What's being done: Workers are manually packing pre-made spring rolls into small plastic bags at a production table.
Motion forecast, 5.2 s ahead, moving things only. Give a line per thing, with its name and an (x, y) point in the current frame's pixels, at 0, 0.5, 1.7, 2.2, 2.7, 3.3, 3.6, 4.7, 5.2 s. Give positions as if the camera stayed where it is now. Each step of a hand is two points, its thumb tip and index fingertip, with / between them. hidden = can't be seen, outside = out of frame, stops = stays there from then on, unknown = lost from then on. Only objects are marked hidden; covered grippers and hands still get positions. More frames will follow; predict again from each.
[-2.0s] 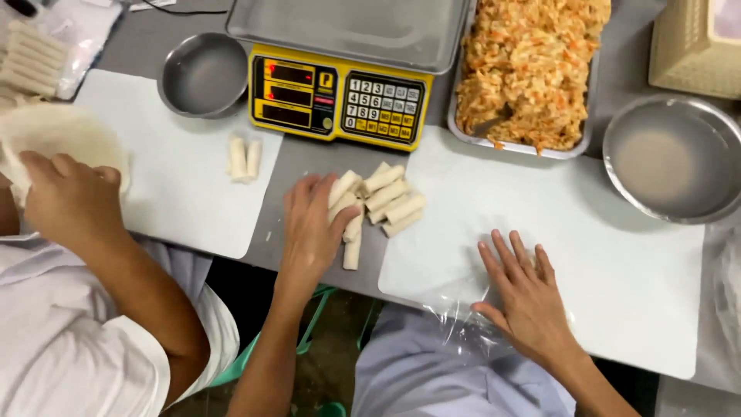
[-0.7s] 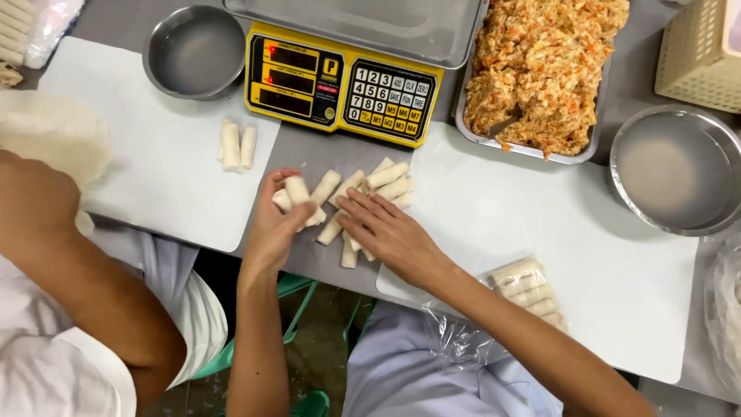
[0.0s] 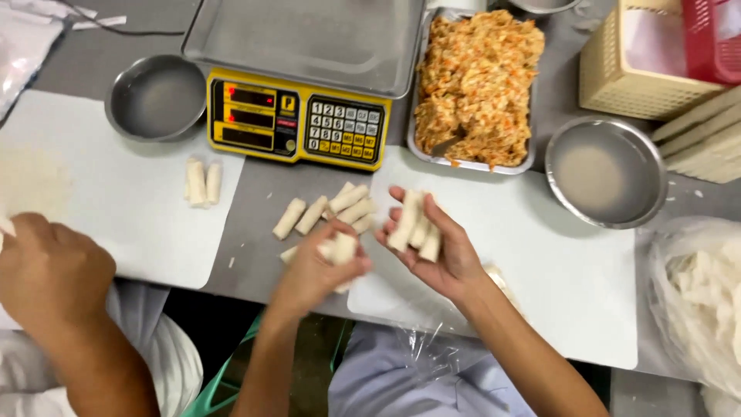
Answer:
clear plastic bag of spring rolls: (489, 295) (503, 329) hidden (321, 6) stops
bunch of spring rolls: (338, 249) (417, 285) (318, 13) (290, 39) (290, 39) (305, 48) (298, 46) (300, 48) (307, 41)
bunch of spring rolls: (416, 227) (555, 310) (343, 10) (344, 35) (344, 35) (343, 38) (343, 37) (348, 47) (348, 47)
left hand: (370, 270)/(357, 242) (424, 305)/(429, 294) (329, 72)/outside outside outside (300, 43)/(300, 33) (283, 13)/(290, 7) (281, 18)/outside (313, 55)/(303, 43)
right hand: (426, 195)/(393, 191) (559, 286)/(526, 268) (345, 56)/outside outside outside (352, 41)/(350, 21) (357, 32)/(350, 16) unknown

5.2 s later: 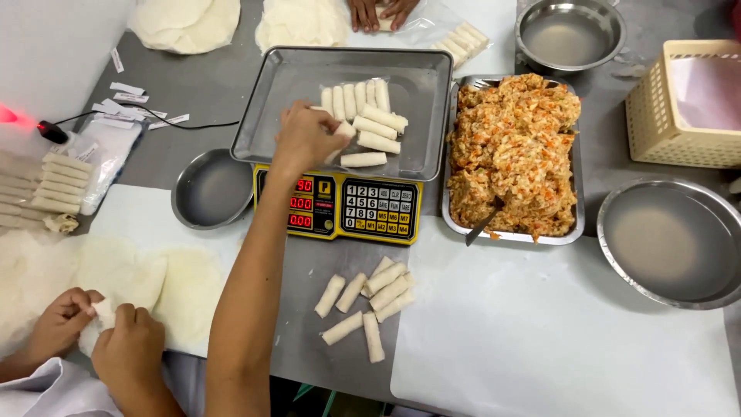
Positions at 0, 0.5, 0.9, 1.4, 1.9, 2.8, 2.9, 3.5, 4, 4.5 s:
bunch of spring rolls: (340, 136) (317, 149) (317, 149) (317, 149) (317, 149) (317, 149) (317, 149) (361, 146) hidden hidden
bunch of spring rolls: (376, 136) (376, 136) (376, 136) (376, 136) (376, 136) (376, 136) (376, 136) (382, 126) (400, 124) (425, 110)
single spring roll: (344, 131) (303, 208) (357, 309) (350, 315) (344, 320) stops
left hand: (347, 142)/(337, 131) (303, 192)/(307, 167) (355, 306)/(349, 278) (378, 278)/(383, 269) (300, 116)/(297, 106) (322, 128)/(312, 120) (314, 127)/(310, 118) (380, 170)/(362, 115) (380, 160)/(383, 119) (372, 158)/(383, 137)

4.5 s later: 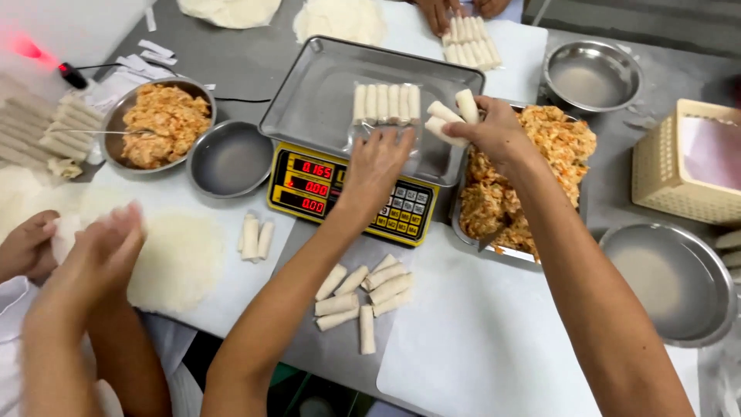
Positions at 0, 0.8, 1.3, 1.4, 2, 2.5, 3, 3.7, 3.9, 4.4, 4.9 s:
clear plastic bag of spring rolls: (386, 107) (386, 107) (392, 108) (379, 125) (659, 406) (597, 391) stops
bunch of spring rolls: hidden (342, 153) (331, 304) (334, 304) outside (573, 397) (525, 393) outside outside outside outside
bunch of spring rolls: (453, 118) hidden hidden hidden (496, 367) (499, 332) (483, 319) stops
left hand: (394, 153)/(410, 135) (347, 140)/(342, 122) (330, 302)/(329, 272) (342, 292)/(337, 264) (512, 392)/(511, 327) (489, 352)/(490, 288) (471, 343)/(467, 300) outside/(576, 404) outside/(575, 403) outside outside
right hand: (440, 130)/(459, 104) (362, 161)/(357, 114) (406, 148)/(401, 150) (425, 125)/(416, 123) outside outside (492, 363)/(483, 353) outside outside outside outside/(590, 416)

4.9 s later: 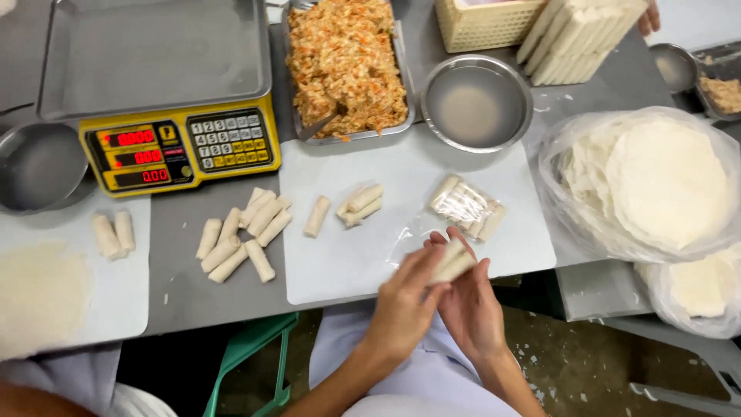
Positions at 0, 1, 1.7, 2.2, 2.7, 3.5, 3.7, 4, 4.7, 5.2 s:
bunch of spring rolls: (452, 263) (469, 275) (475, 273) (485, 259) (470, 126) (464, 90) (466, 85) (398, 169) (418, 281) (463, 258)
left hand: (442, 284)/(441, 247) (432, 268)/(436, 241) (460, 276)/(469, 250) (479, 277)/(486, 232) (480, 125)/(476, 100) (438, 93)/(498, 90) (441, 88)/(494, 84) (402, 189)/(380, 148) (420, 292)/(411, 273) (452, 278)/(458, 244)
right hand: (479, 258)/(452, 233) (480, 265)/(465, 244) (476, 263)/(468, 238) (529, 252)/(493, 227) (426, 303)/(434, 279) (439, 290)/(443, 289) (440, 290)/(442, 287) (442, 289)/(443, 289) (444, 289)/(440, 288) (451, 294)/(446, 293)

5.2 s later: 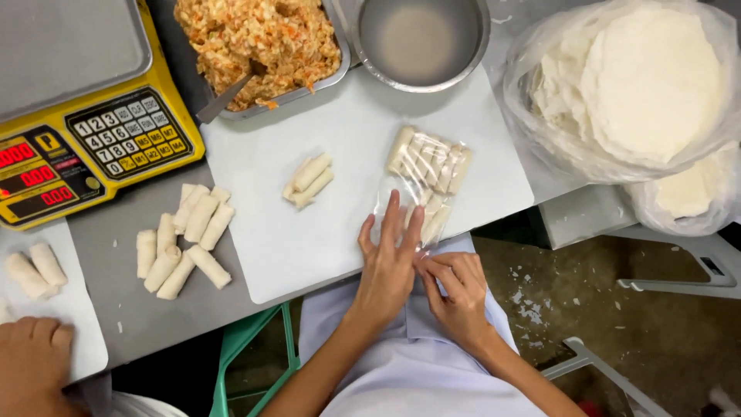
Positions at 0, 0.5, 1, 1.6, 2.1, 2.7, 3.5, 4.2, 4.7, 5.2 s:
bunch of spring rolls: (308, 181) (308, 181) (311, 175) (299, 186) (310, 175) (400, 216) (418, 215) (448, 223) (435, 228) (437, 217)
left hand: (423, 244)/(421, 209) (399, 247)/(420, 216) (307, 175)/(310, 166) (341, 218)/(334, 192) (309, 193)/(313, 179) (401, 229)/(384, 194) (422, 248)/(403, 203) (287, 184)/(290, 176) (412, 231)/(417, 198) (424, 248)/(422, 198)
right hand: (423, 263)/(418, 264) (421, 272)/(419, 268) (413, 249)/(404, 242) (394, 211)/(387, 185) (418, 214)/(408, 191) (416, 215)/(411, 192) (434, 218)/(423, 198) (479, 193)/(446, 191) (439, 224)/(423, 190) (433, 216)/(420, 186)

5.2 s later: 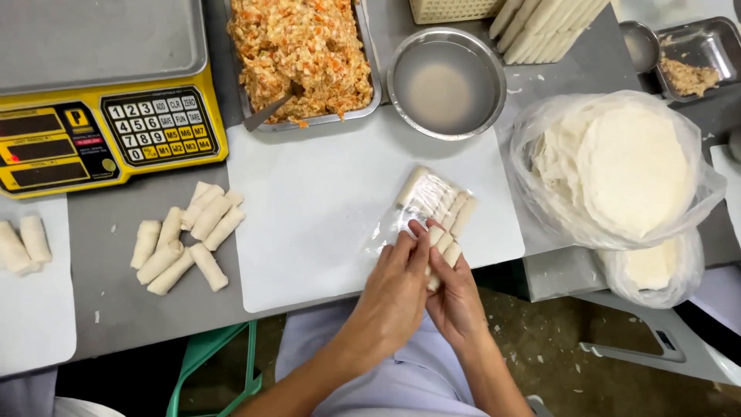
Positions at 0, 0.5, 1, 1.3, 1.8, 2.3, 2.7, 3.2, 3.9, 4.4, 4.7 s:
clear plastic bag of spring rolls: (431, 208) (431, 208) (431, 208) (431, 208) (431, 208) (431, 208) (432, 221) (429, 222) (425, 226) (443, 232) (437, 233)
bunch of spring rolls: (444, 249) (444, 249) (444, 249) (444, 249) (444, 249) (444, 249) (438, 243) (431, 243) (428, 247) (463, 254) (457, 254)
bunch of spring rolls: (441, 250) (443, 247) (441, 109) (431, 106) (456, 59) (435, 35) (357, 305) (382, 267) (385, 246) (419, 275) (415, 271)
left hand: (422, 278)/(428, 231) (438, 270)/(438, 219) (449, 105)/(440, 94) (438, 104)/(428, 100) (426, 53)/(469, 62) (399, 53)/(451, 48) (362, 324)/(330, 286) (383, 280)/(369, 255) (387, 283)/(385, 253) (390, 290)/(403, 279) (385, 295)/(400, 288)
right hand: (437, 249)/(426, 220) (484, 238)/(462, 209) (508, 260)/(497, 239) (492, 266)/(479, 248) (437, 285)/(447, 263) (393, 301)/(404, 289) (401, 291)/(405, 294) (400, 292)/(402, 289) (422, 258)/(440, 214) (404, 319)/(432, 265) (408, 289)/(424, 261)

